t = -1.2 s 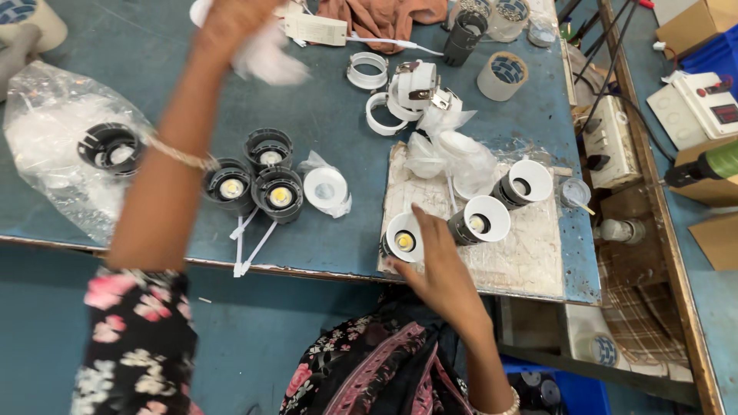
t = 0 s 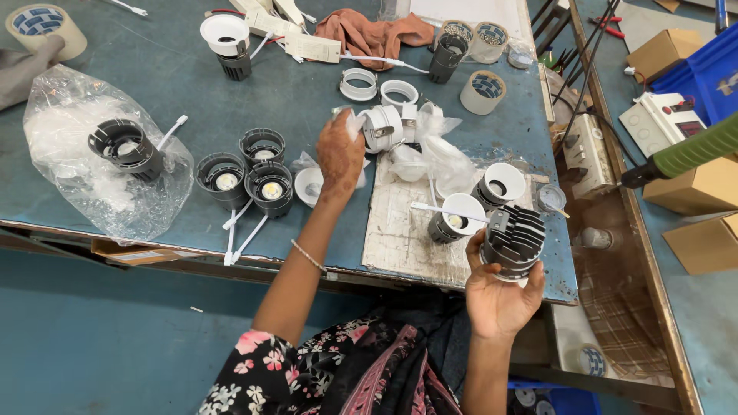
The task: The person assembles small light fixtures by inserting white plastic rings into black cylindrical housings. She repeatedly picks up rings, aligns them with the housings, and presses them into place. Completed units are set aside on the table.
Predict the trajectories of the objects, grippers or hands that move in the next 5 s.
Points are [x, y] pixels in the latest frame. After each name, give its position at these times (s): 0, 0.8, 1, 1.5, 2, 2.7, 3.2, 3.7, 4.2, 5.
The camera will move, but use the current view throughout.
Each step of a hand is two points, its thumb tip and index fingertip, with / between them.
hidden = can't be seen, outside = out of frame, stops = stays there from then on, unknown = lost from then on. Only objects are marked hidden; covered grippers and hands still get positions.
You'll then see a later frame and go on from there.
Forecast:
black light housing with white reflector: [512, 242] [476, 261] [447, 264] [431, 264] [400, 241] [389, 245] [393, 254] [406, 255] [410, 261] [402, 266]
white mounting ring with spring clips: [382, 127] [397, 242] [397, 253] [406, 268] [394, 261] [390, 260] [392, 258] [404, 258] [411, 261] [403, 270]
small crumpled plastic bag: [352, 124] [366, 276] [371, 278] [388, 271] [374, 278] [362, 282] [364, 287] [370, 285] [369, 282] [369, 289]
left hand: [362, 133]/[349, 105] [376, 240]/[376, 213] [385, 262]/[389, 223] [402, 269]/[398, 239] [373, 240]/[377, 224] [367, 235]/[378, 230] [376, 246]/[382, 236] [387, 251]/[387, 237] [395, 260]/[388, 242] [389, 268]/[379, 258]
right hand: [540, 267]/[522, 229] [512, 286]/[493, 238] [468, 283]/[475, 240] [405, 263]/[451, 242] [437, 236]/[425, 246] [420, 241]/[411, 247] [416, 255]/[414, 251] [430, 262]/[427, 253] [427, 272]/[437, 261] [418, 283]/[431, 276]

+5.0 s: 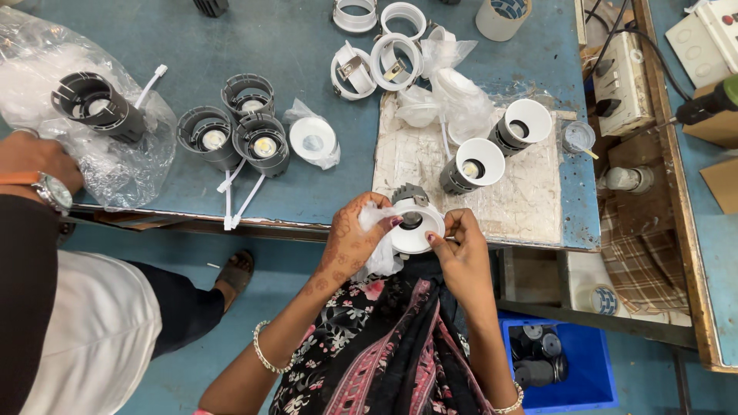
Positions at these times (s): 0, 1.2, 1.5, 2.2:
small crumpled plastic bag: [378, 244] [379, 244] [391, 251] [382, 239]
left hand: [399, 221]/[388, 212] [397, 225]/[392, 211] [405, 240]/[405, 224] [402, 209]/[384, 202]
right hand: [430, 236]/[443, 227] [432, 237]/[445, 225] [437, 235]/[444, 227] [435, 218]/[442, 220]

